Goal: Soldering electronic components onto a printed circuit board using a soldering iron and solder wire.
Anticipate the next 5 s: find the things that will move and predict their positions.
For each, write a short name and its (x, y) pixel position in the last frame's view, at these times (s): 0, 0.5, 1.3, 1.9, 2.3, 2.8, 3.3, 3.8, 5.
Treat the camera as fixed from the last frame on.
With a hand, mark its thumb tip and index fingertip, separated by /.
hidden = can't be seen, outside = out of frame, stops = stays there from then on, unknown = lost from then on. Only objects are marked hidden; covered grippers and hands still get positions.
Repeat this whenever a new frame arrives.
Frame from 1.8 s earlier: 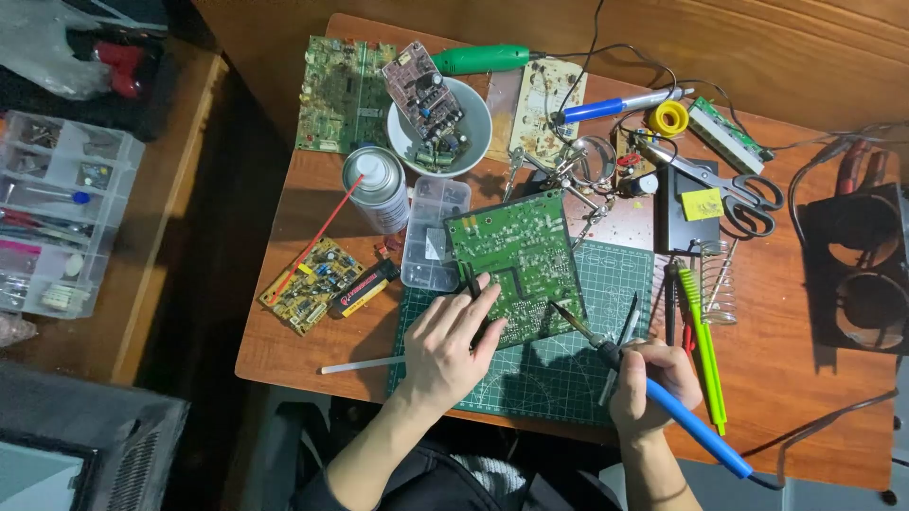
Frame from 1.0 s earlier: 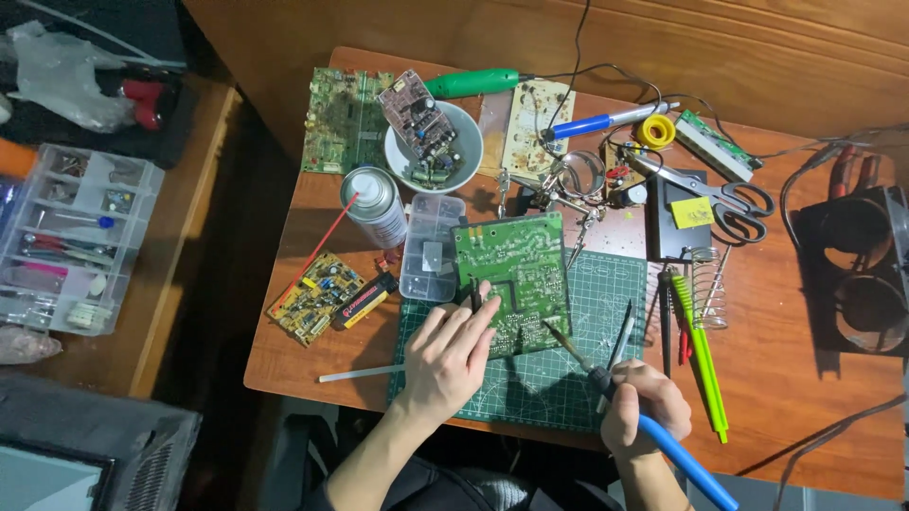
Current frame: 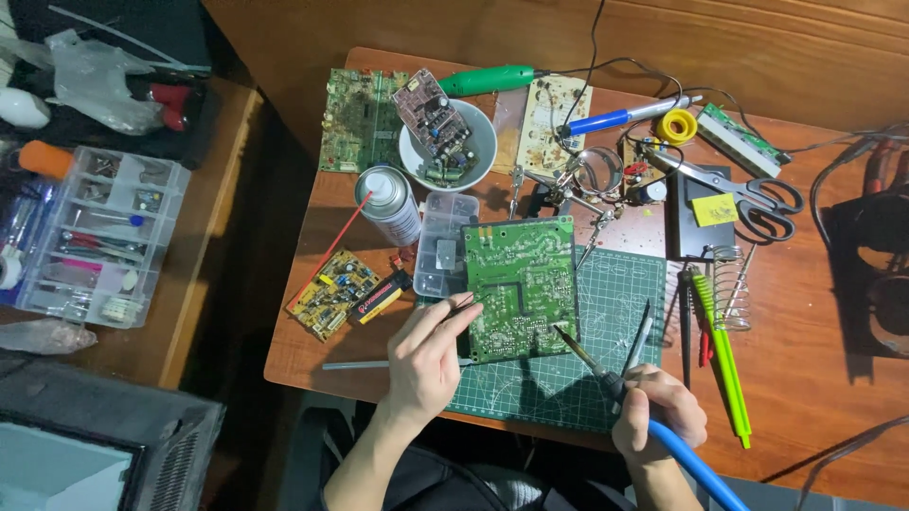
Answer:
blue-handled soldering iron: (648, 419) (659, 422) (683, 432) (681, 434) (679, 435) (674, 432) (648, 412) (630, 397) (618, 392)
black tweezers: (457, 308) (468, 320) (552, 373) (560, 374) (560, 374) (528, 351) (493, 327) stops
left hand: (448, 318)/(478, 303) (492, 337)/(493, 311) (537, 377)/(554, 369) (554, 375)/(560, 370) (541, 379)/(557, 372) (486, 351)/(489, 346) (487, 329)/(488, 326) (479, 324)/(492, 320) (487, 325)/(492, 319)
right hand: (639, 393)/(634, 394) (654, 392)/(646, 395) (677, 407)/(669, 403) (670, 405)/(663, 404) (668, 404)/(664, 406) (663, 401)/(658, 403) (628, 380)/(628, 387) (611, 363)/(614, 387) (593, 360)/(602, 386)

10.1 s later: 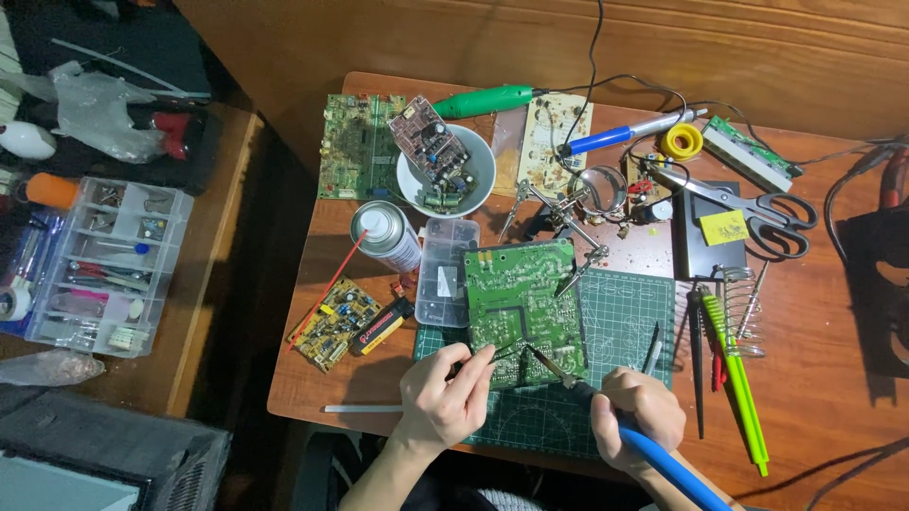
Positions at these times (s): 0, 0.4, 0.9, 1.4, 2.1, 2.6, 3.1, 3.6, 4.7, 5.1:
blue-handled soldering iron: (622, 426) (618, 427) (621, 427) (631, 429) (629, 427) (630, 428) (631, 427) (735, 450) (711, 451) (711, 451)
black tweezers: (494, 353) (494, 353) (495, 353) (496, 355) (496, 356) (493, 353) (495, 353) (530, 360) (584, 405) (585, 405)
left hand: (486, 362)/(491, 348) (486, 362)/(491, 348) (489, 363)/(492, 350) (492, 364)/(491, 350) (494, 363)/(492, 350) (488, 360)/(489, 349) (491, 361)/(491, 350) (524, 366)/(524, 355) (573, 404)/(584, 400) (580, 404)/(578, 406)
right hand: (600, 394)/(607, 418) (595, 394)/(605, 417) (597, 391)/(616, 422) (605, 390)/(618, 421) (601, 389)/(609, 413) (604, 391)/(610, 414) (602, 389)/(612, 411) (732, 421)/(723, 427) (702, 418)/(698, 420) (702, 417)/(698, 419)

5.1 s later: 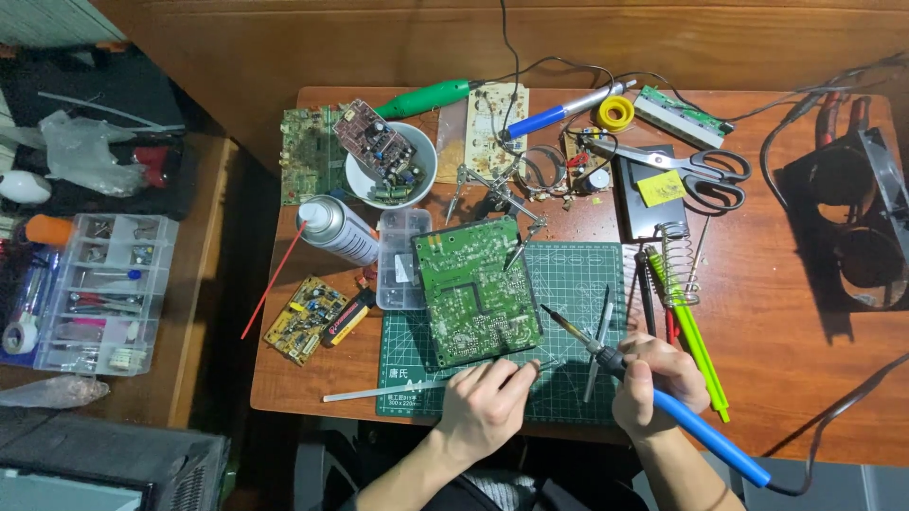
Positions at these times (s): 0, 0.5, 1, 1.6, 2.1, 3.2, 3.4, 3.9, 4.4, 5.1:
blue-handled soldering iron: (652, 395) (606, 393) (579, 371) (565, 376) stops
black tweezers: (537, 368) (454, 335) (449, 330) stops
left hand: (531, 366)/(530, 370) (451, 339)/(448, 333) (449, 339)/(446, 329) stops
right hand: (640, 364)/(641, 368) (576, 357)/(582, 369) (548, 340)/(564, 362) (534, 346)/(547, 366) (533, 345)/(542, 363) (535, 345)/(545, 365) (531, 347)/(542, 363) (529, 345)/(542, 366) (534, 346)/(549, 368) (529, 344)/(542, 363)

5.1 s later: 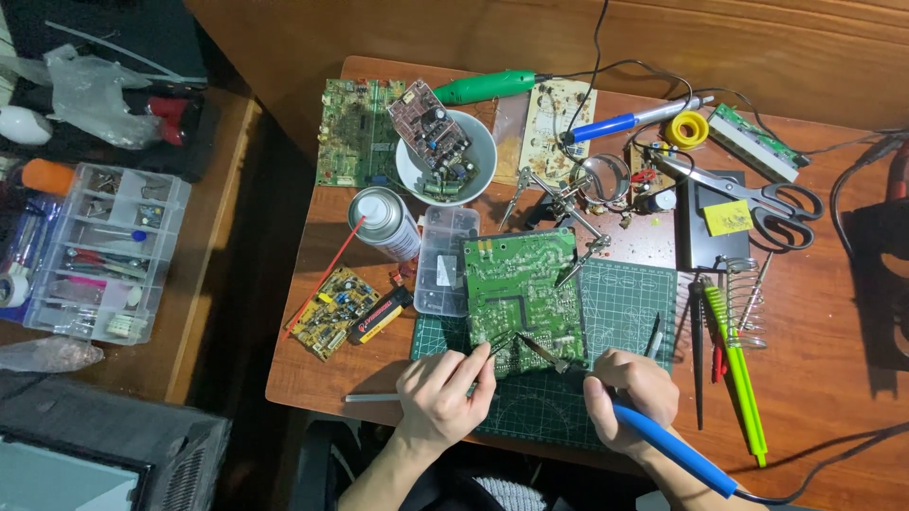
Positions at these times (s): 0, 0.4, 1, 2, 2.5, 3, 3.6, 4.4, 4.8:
blue-handled soldering iron: (623, 413) (627, 414) (625, 408) (625, 410) (629, 410) (673, 431) (682, 456) (677, 450) (669, 446)
black tweezers: (491, 348) (492, 347) (492, 345) (491, 345) (491, 346) (534, 395) (549, 399) (508, 383) (490, 366)
left hand: (489, 355)/(489, 347) (491, 355)/(489, 346) (490, 354)/(488, 345) (491, 354)/(489, 345) (491, 355)/(489, 346) (528, 407)/(528, 403) (549, 414)/(542, 404) (514, 398)/(512, 385) (487, 374)/(487, 366)
right hand: (591, 377)/(600, 397) (594, 378)/(604, 398) (591, 373)/(601, 393) (592, 374)/(606, 399) (596, 373)/(609, 397) (657, 399)/(652, 398) (660, 427)/(653, 427) (650, 413)/(649, 420) (641, 405)/(640, 418)

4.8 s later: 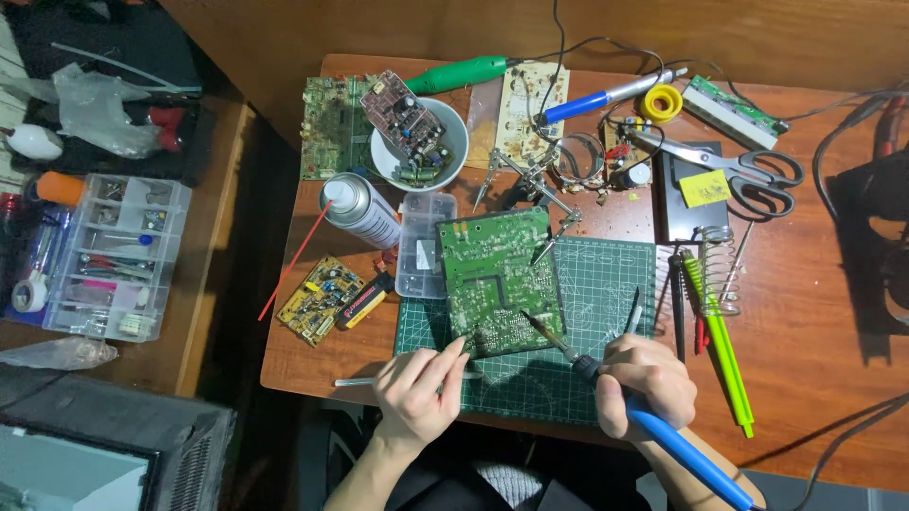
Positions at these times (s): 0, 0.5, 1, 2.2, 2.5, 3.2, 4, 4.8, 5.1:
blue-handled soldering iron: (633, 409) (624, 407) (619, 405) (616, 405) (613, 401) (613, 397) stops
right hand: (605, 371)/(607, 385) (591, 369)/(596, 384) (587, 367)/(595, 385) (582, 369)/(589, 382) (578, 364)/(585, 379) stops

